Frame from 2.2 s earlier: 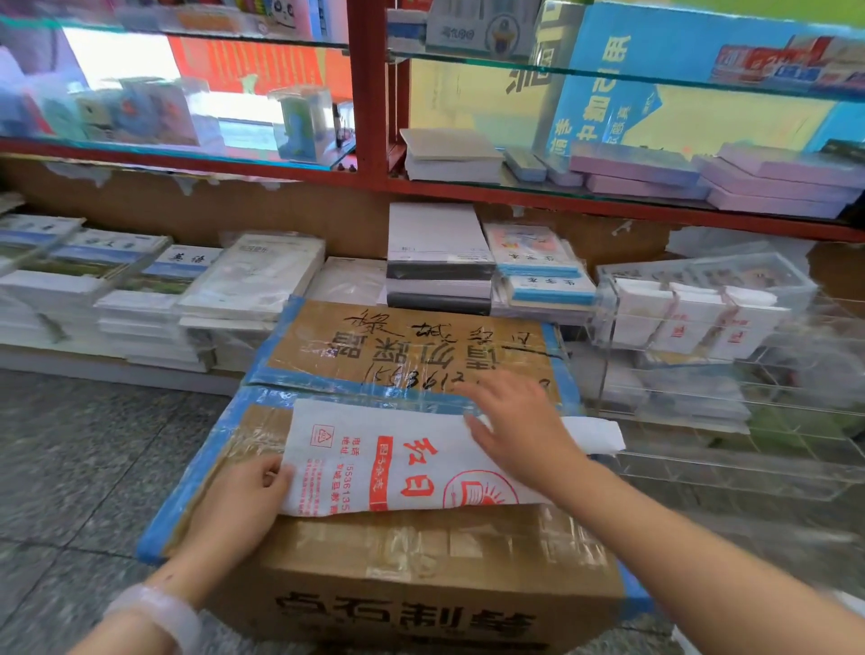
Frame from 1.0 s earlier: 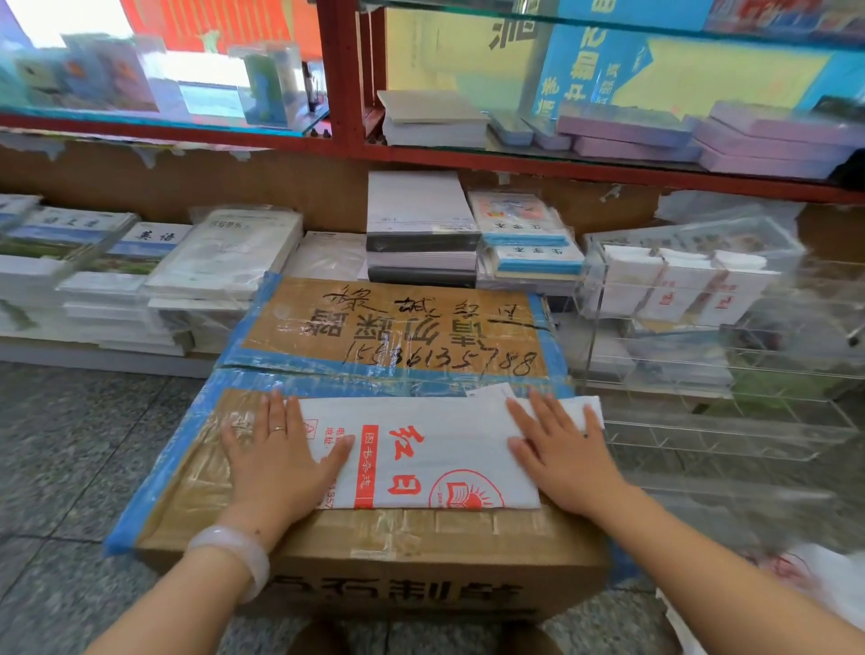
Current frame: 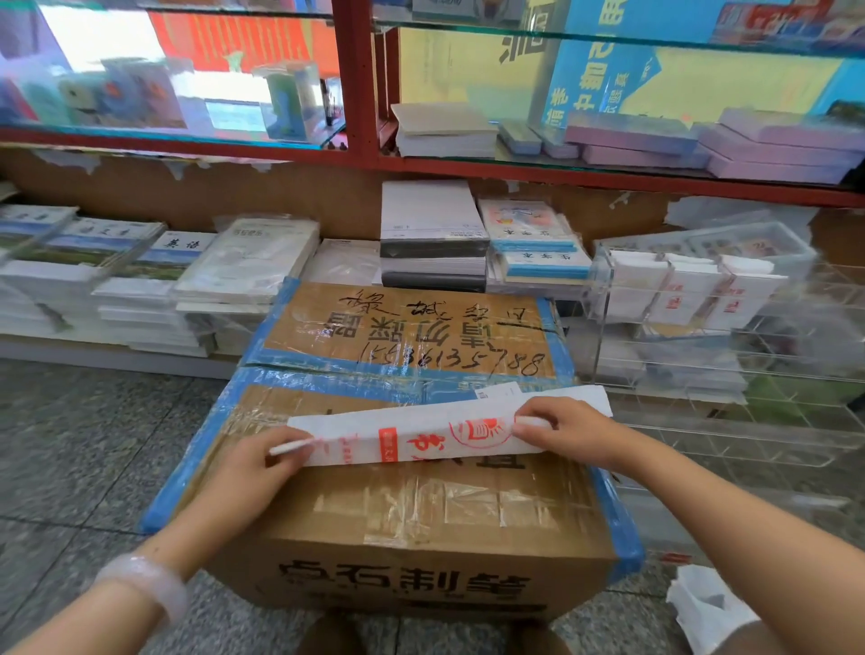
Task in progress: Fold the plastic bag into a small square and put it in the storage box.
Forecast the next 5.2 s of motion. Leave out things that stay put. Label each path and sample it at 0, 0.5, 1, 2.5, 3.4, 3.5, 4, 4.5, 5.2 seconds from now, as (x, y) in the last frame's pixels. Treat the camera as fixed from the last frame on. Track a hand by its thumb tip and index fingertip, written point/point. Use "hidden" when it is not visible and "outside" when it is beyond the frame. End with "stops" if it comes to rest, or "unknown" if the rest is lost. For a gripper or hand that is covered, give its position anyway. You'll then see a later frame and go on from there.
white plastic bag with red print: (439, 432) (436, 423) (444, 438) (445, 508) (450, 473) (451, 477) (458, 475) (460, 472) (407, 447)
left hand: (312, 445)/(321, 435) (302, 416)/(292, 407) (306, 418)/(293, 394) (390, 546)/(436, 500) (400, 458)/(400, 471) (402, 458)/(400, 468) (418, 469)/(411, 445) (429, 528)/(392, 516) (348, 465)/(354, 454)
right hand: (507, 428)/(508, 428) (513, 401)/(522, 394) (385, 447)/(377, 403) (439, 553)/(425, 466) (500, 434)/(490, 452) (547, 415)/(541, 429) (434, 501)/(412, 442) (515, 462)/(489, 404) (504, 417)/(493, 389)

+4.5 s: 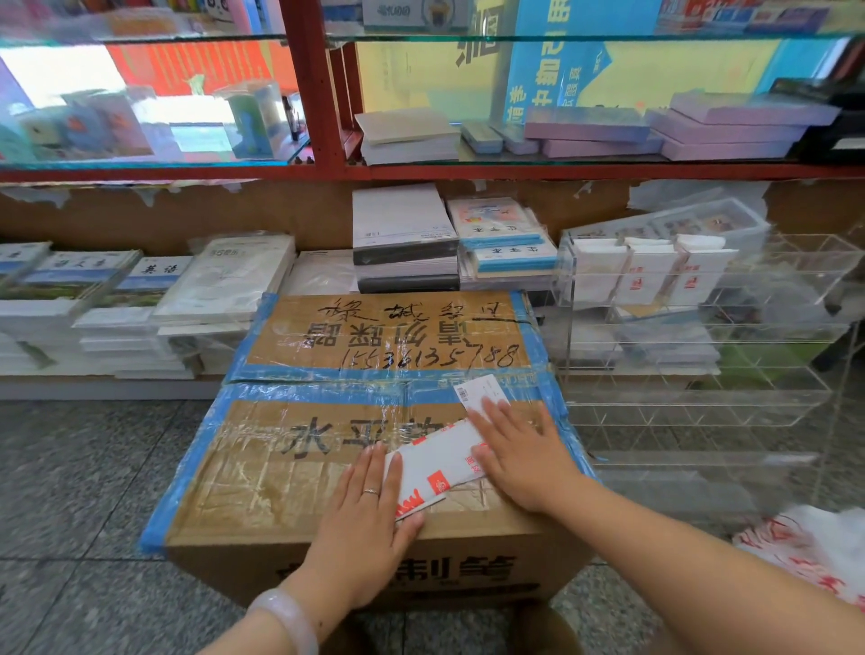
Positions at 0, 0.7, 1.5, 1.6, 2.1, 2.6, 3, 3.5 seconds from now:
white plastic bag with red print: (443, 463) (389, 444) (405, 462) (407, 457) (424, 473) (427, 513) (423, 513) (436, 488)
left hand: (417, 519)/(385, 512) (335, 467)/(339, 455) (401, 495)/(413, 494) (396, 477)/(400, 481) (395, 450)/(394, 464) (422, 501)/(420, 464) (428, 572)/(412, 475) (390, 512)/(405, 489)
right hand: (490, 447)/(468, 396) (477, 407)/(466, 381) (415, 488)/(414, 491) (415, 475)/(414, 486) (448, 425)/(453, 391) (407, 485)/(410, 431) (426, 504)/(423, 447) (466, 447)/(465, 408)

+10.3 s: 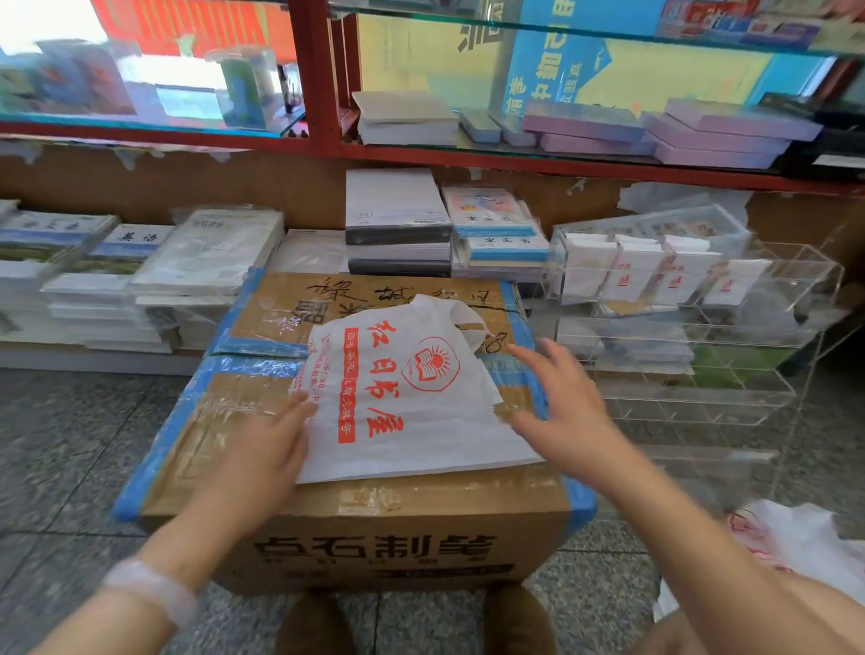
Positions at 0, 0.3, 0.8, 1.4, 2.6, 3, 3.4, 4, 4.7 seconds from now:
white plastic bag with red print: (403, 394) (399, 393) (408, 408) (420, 418) (412, 423) (410, 423) (413, 426) (403, 400) (404, 443)
left hand: (315, 424)/(309, 395) (352, 468)/(330, 404) (354, 431)/(336, 395) (321, 351)/(321, 354) (271, 344)/(270, 335) (325, 378)/(307, 344) (345, 376)/(306, 334) (340, 456)/(317, 392) (305, 497)/(326, 447)
right hand: (490, 408)/(484, 347) (382, 475)/(380, 423) (545, 391)/(540, 385) (466, 327)/(471, 306) (308, 530)/(288, 493) (319, 384)/(318, 357) (488, 333)/(494, 310) (415, 432)/(406, 387) (529, 531)/(495, 441)

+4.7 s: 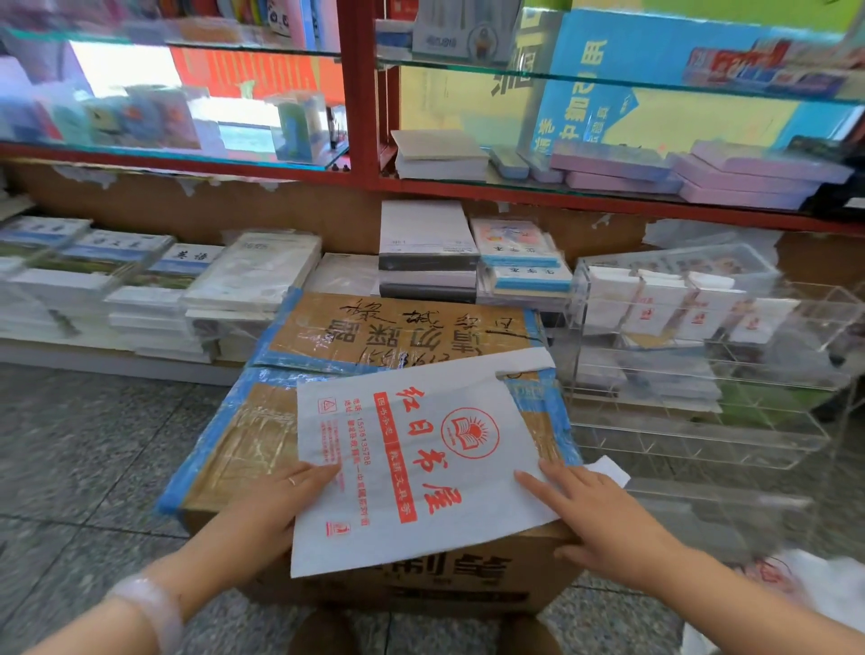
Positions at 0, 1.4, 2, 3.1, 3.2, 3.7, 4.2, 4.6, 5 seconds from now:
white plastic bag with red print: (426, 459) (395, 408) (404, 424) (409, 434) (421, 434) (416, 434) (412, 409) (413, 409) (420, 410)
left hand: (331, 504)/(353, 457) (283, 428)/(287, 419) (292, 420)/(289, 429) (375, 434)/(352, 388) (360, 432)/(333, 390) (329, 466)/(332, 444) (296, 411)/(298, 414) (287, 410)/(280, 399) (278, 423)/(272, 391)
right hand: (544, 556)/(513, 463) (424, 382)/(415, 368) (403, 411)/(393, 394) (429, 413)/(421, 380) (464, 401)/(466, 375) (492, 460)/(471, 414) (477, 396)/(476, 393) (479, 378)/(487, 378) (368, 436)/(359, 403)

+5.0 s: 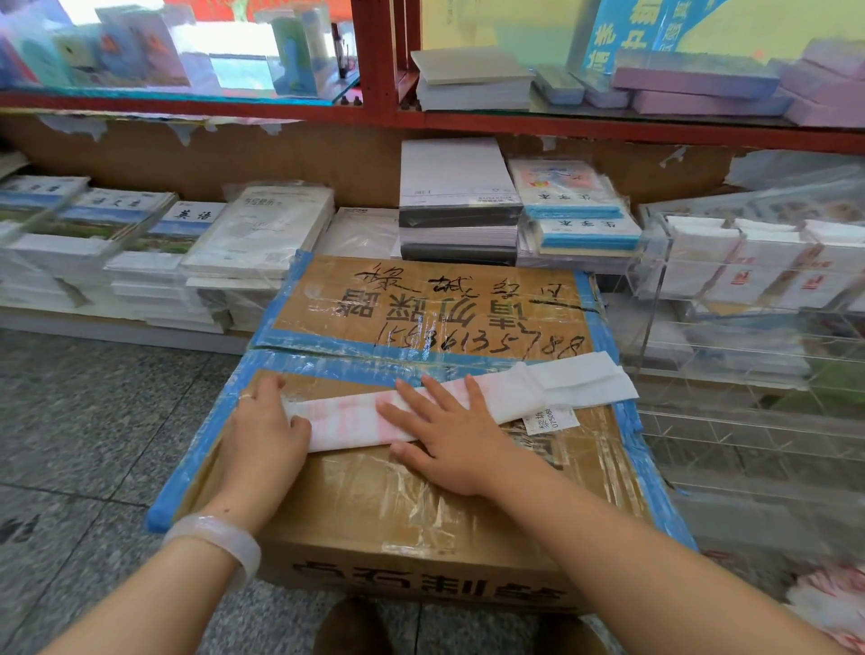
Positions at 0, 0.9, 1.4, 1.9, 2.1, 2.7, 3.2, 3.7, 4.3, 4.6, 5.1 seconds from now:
white plastic bag with red print: (453, 404) (461, 406) (500, 508) (506, 449) (541, 441) (501, 484) (518, 478) (538, 502) (511, 494) (487, 494) (510, 447)
left hand: (284, 420)/(275, 381) (339, 413)/(338, 383) (425, 564)/(474, 510) (494, 500)/(503, 476) (482, 480)/(484, 494) (461, 455)/(456, 464) (488, 521)/(456, 483) (446, 522)/(461, 464) (474, 519)/(481, 503) (431, 484)/(468, 448) (491, 469)/(505, 464)
right hand: (390, 439)/(378, 395) (535, 423)/(532, 394) (529, 580)/(478, 477) (511, 483)/(494, 498) (530, 471)/(504, 480) (532, 452)/(518, 417) (544, 491)/(509, 421) (627, 403)/(624, 358) (500, 549)/(487, 481) (500, 564)/(481, 486) (511, 481)/(503, 468)

